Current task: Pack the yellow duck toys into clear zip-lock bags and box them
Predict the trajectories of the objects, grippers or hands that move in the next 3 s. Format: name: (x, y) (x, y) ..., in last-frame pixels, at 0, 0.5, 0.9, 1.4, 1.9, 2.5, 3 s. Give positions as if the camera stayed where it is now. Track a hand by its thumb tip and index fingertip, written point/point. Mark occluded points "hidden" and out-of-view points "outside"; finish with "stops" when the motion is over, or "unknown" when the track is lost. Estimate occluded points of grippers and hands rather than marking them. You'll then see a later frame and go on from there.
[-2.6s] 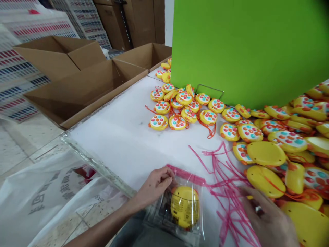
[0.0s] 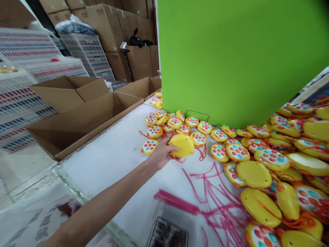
yellow duck toy: (181, 145) (185, 192) (186, 197) (174, 214) (186, 211) (187, 208) (177, 211)
left hand: (179, 149)/(181, 138) (180, 199)/(182, 184) (170, 198)/(173, 188) (181, 198)/(186, 199) (171, 187)/(172, 190) (179, 230)/(182, 220) (179, 241)/(181, 239)

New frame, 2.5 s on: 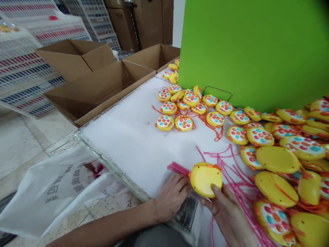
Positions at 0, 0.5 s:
yellow duck toy: (206, 179) (194, 181)
left hand: (189, 194)/(193, 188) (191, 203)/(192, 202)
right hand: (214, 184)/(211, 176) (199, 192)/(203, 175)

